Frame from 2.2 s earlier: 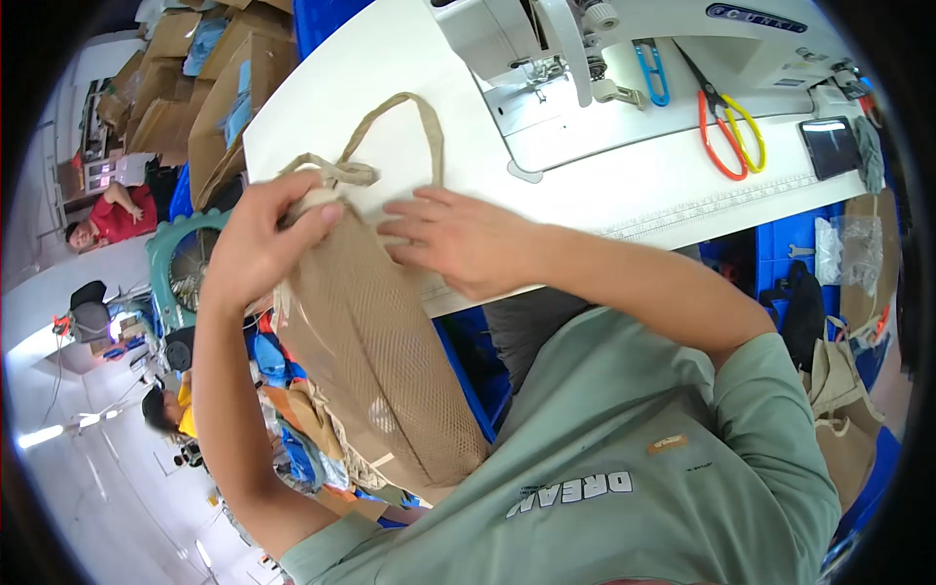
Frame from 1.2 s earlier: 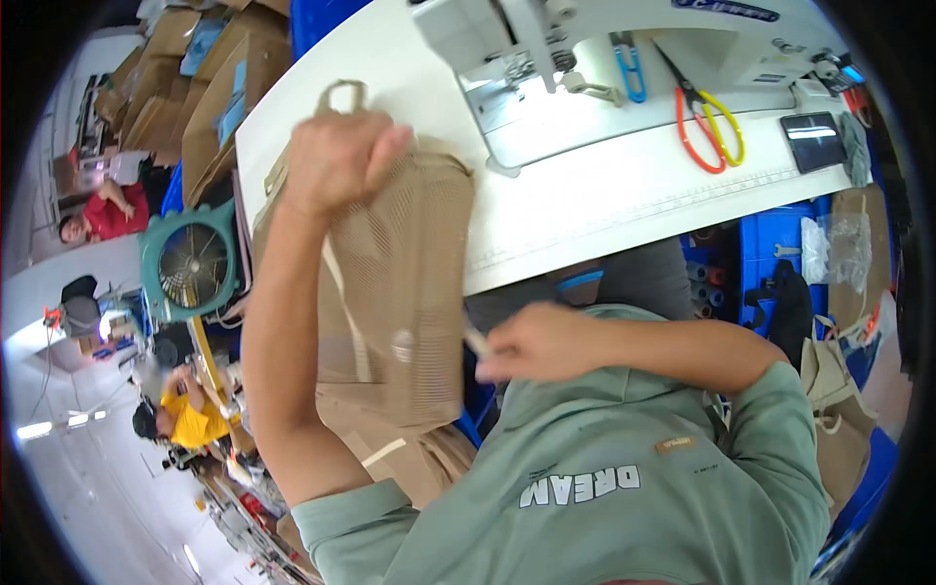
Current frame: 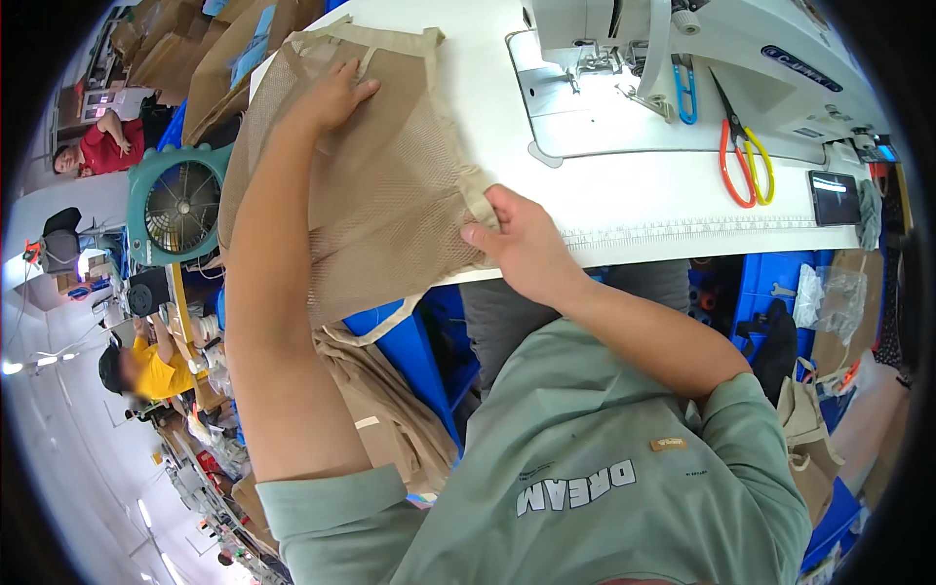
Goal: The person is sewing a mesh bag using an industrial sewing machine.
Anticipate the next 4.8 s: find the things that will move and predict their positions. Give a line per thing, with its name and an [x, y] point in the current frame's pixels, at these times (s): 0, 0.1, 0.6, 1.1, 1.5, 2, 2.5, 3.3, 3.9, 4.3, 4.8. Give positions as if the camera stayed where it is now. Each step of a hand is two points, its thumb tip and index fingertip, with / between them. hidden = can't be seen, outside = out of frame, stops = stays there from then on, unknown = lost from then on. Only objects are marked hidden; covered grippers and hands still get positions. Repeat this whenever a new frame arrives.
tan mesh bag: [366, 183] [382, 184] [382, 201] [320, 211] [384, 187] [452, 198] [454, 229] [464, 219] [466, 221] [465, 223] [477, 220]
left hand: [374, 82]/[358, 58] [391, 88]/[382, 69] [439, 130]/[476, 135] [342, 71]/[347, 69] [493, 101]/[502, 102] [495, 61]/[495, 52] [538, 136]/[554, 118] [543, 122]/[533, 120] [563, 147]/[552, 127] [555, 137]/[544, 127] [561, 121]/[548, 117]
right hand: [464, 237]/[457, 213] [470, 232]/[468, 215] [482, 207]/[473, 186] [388, 261]/[376, 246] [533, 276]/[522, 283] [552, 244]/[535, 214] [582, 252]/[561, 218] [594, 175]/[598, 150] [588, 130]/[595, 137] [580, 131]/[591, 140] [574, 133]/[594, 143]

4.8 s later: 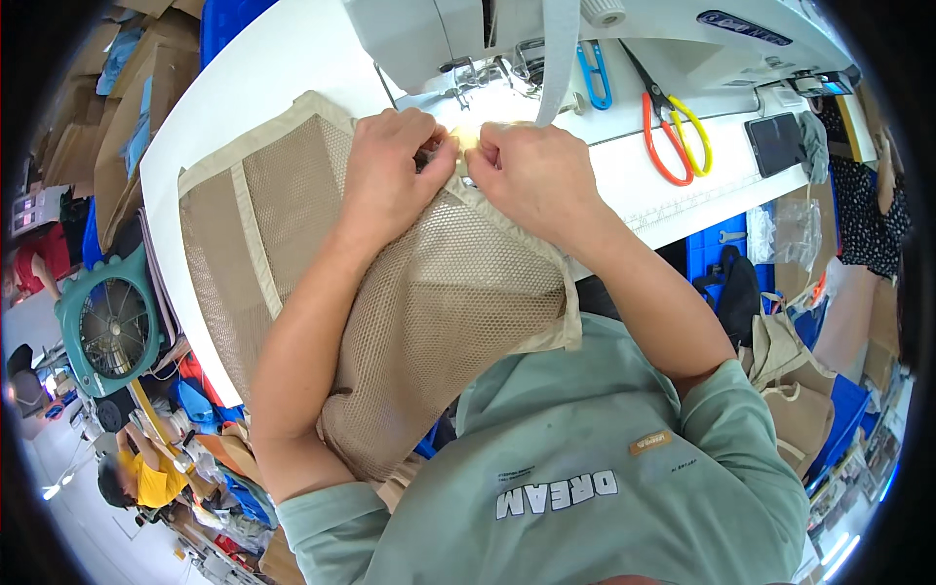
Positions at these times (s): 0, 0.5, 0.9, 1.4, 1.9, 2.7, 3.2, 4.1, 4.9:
tan mesh bag: [388, 285] [381, 284] [382, 285] [385, 293] [373, 303] [375, 300] [386, 298] [398, 299] [394, 288]
left hand: [452, 146]/[437, 144] [452, 145]/[440, 140] [451, 138]/[442, 147] [443, 140]/[430, 159] [403, 157]/[392, 162] [409, 153]/[402, 156] [456, 151]/[435, 148] [428, 157]/[427, 148] [445, 132]/[429, 137]
right hand: [470, 155]/[496, 158] [476, 144]/[492, 149] [475, 140]/[489, 145] [474, 140]/[486, 144] [484, 186]/[477, 179] [484, 173]/[477, 173] [486, 151]/[499, 159] [471, 158]/[493, 162] [472, 150]/[497, 160]

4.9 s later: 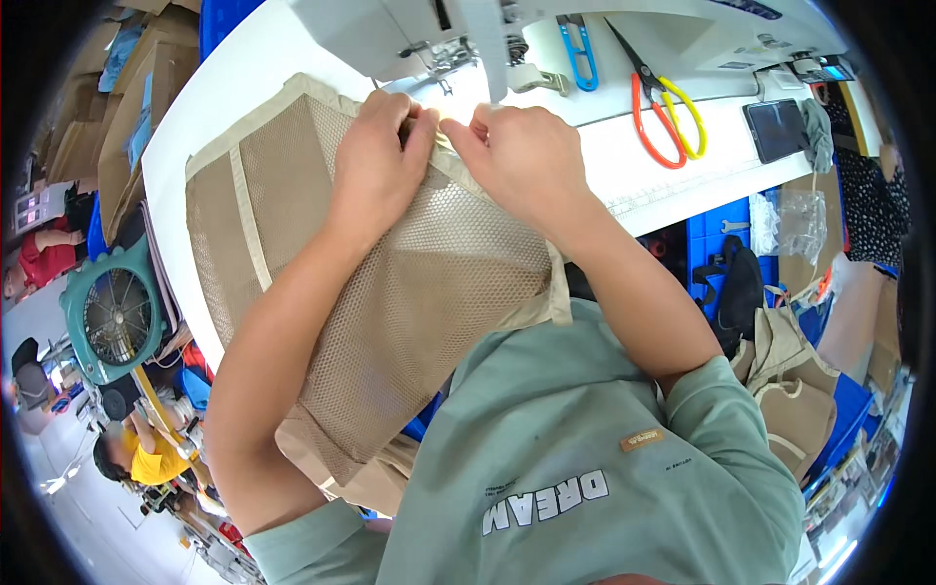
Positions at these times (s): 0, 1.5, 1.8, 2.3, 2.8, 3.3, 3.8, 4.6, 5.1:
tan mesh bag: [380, 271] [375, 259] [377, 255] [378, 253] [377, 253] [376, 252] [390, 251] [375, 255] [373, 247]
right hand: [457, 134]/[484, 143] [468, 121]/[481, 115] [471, 137]/[475, 120] [470, 147]/[465, 127] [469, 156]/[462, 131] [476, 164]/[470, 130] [455, 364]/[415, 358] [485, 156]/[467, 131] [497, 164]/[474, 129]

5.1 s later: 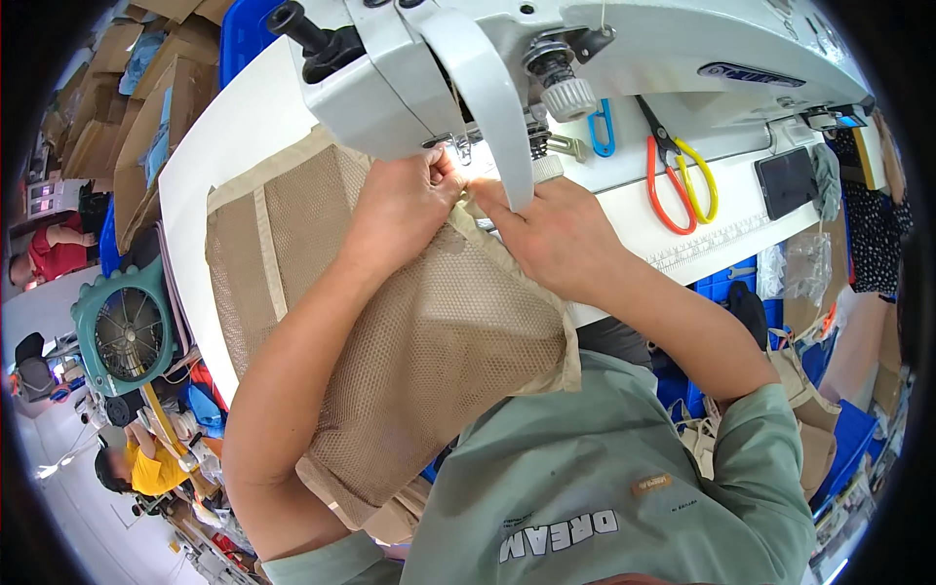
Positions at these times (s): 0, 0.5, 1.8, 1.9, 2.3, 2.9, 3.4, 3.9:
tan mesh bag: [388, 307] [386, 307] [360, 311] [351, 312] [353, 296] [349, 278] stops
left hand: [462, 179]/[439, 188] [459, 172]/[442, 183] [461, 262]/[451, 215] [452, 261]/[446, 214] [442, 243]/[454, 194] [450, 250]/[461, 197] stops
right hand: [511, 229]/[490, 194] [511, 233]/[483, 200] [506, 229]/[493, 207] [503, 233]/[490, 210] [502, 237]/[490, 210] [509, 223]/[492, 204] [508, 221]/[490, 201] [506, 206]/[486, 181]

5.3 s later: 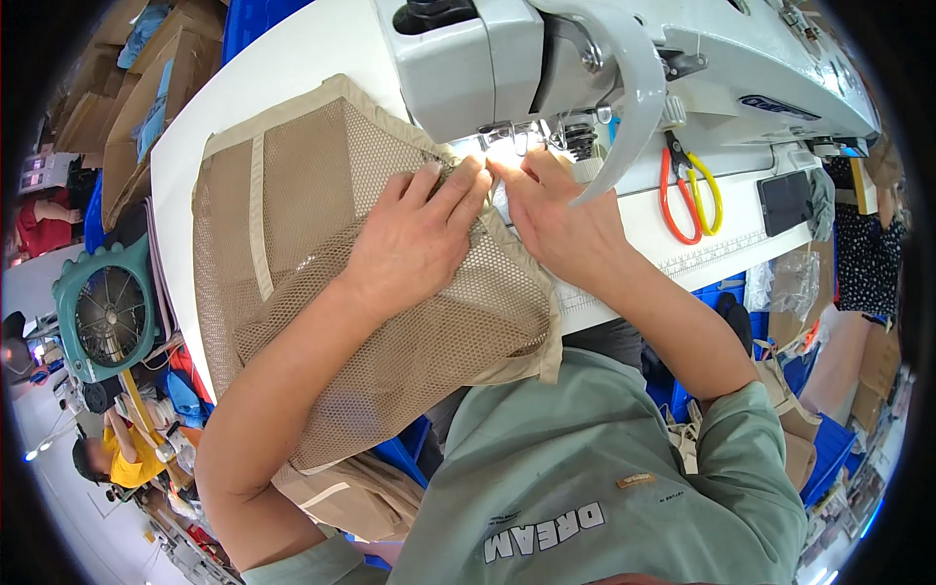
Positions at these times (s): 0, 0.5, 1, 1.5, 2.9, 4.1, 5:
tan mesh bag: [351, 263] [351, 263] [355, 264] [351, 267] [360, 268] [363, 274] [367, 283]
left hand: [456, 232]/[481, 178] [458, 226]/[481, 171] [460, 222]/[481, 167] [460, 218]/[482, 174] [466, 216]/[479, 168] [458, 212]/[475, 169] [460, 180]/[467, 166]
right hand: [518, 194]/[498, 170] [518, 192]/[500, 168] [516, 190]/[500, 168] [521, 198]/[535, 204] [518, 190]/[497, 167] [515, 188]/[498, 169] [497, 198]/[498, 183]

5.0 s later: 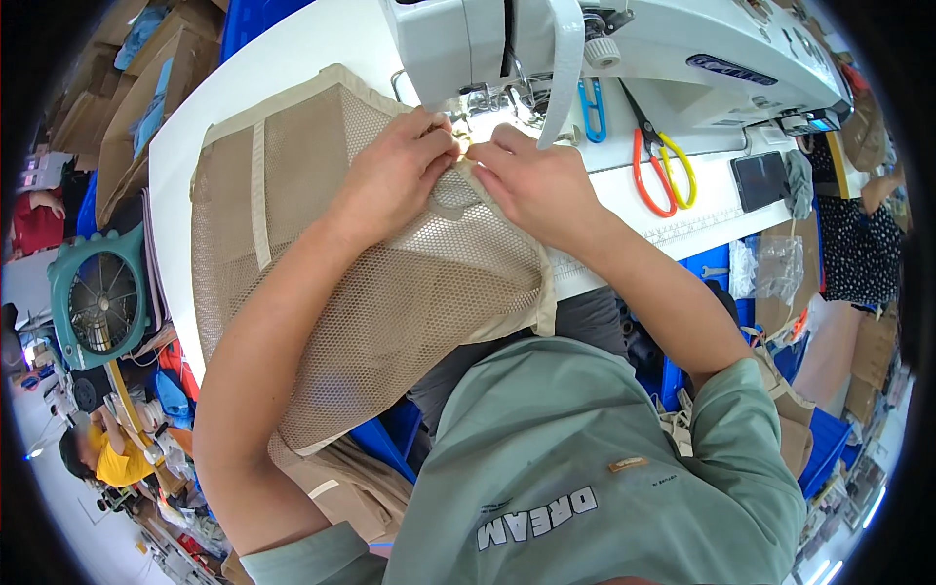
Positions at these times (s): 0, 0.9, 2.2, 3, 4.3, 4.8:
tan mesh bag: [358, 256] [352, 252] [355, 244] [350, 244] stops
right hand: [481, 175]/[482, 162] [502, 167]/[509, 155] [497, 172]/[487, 160] [495, 168]/[488, 155] [491, 160]/[492, 148] [492, 163]/[494, 148]

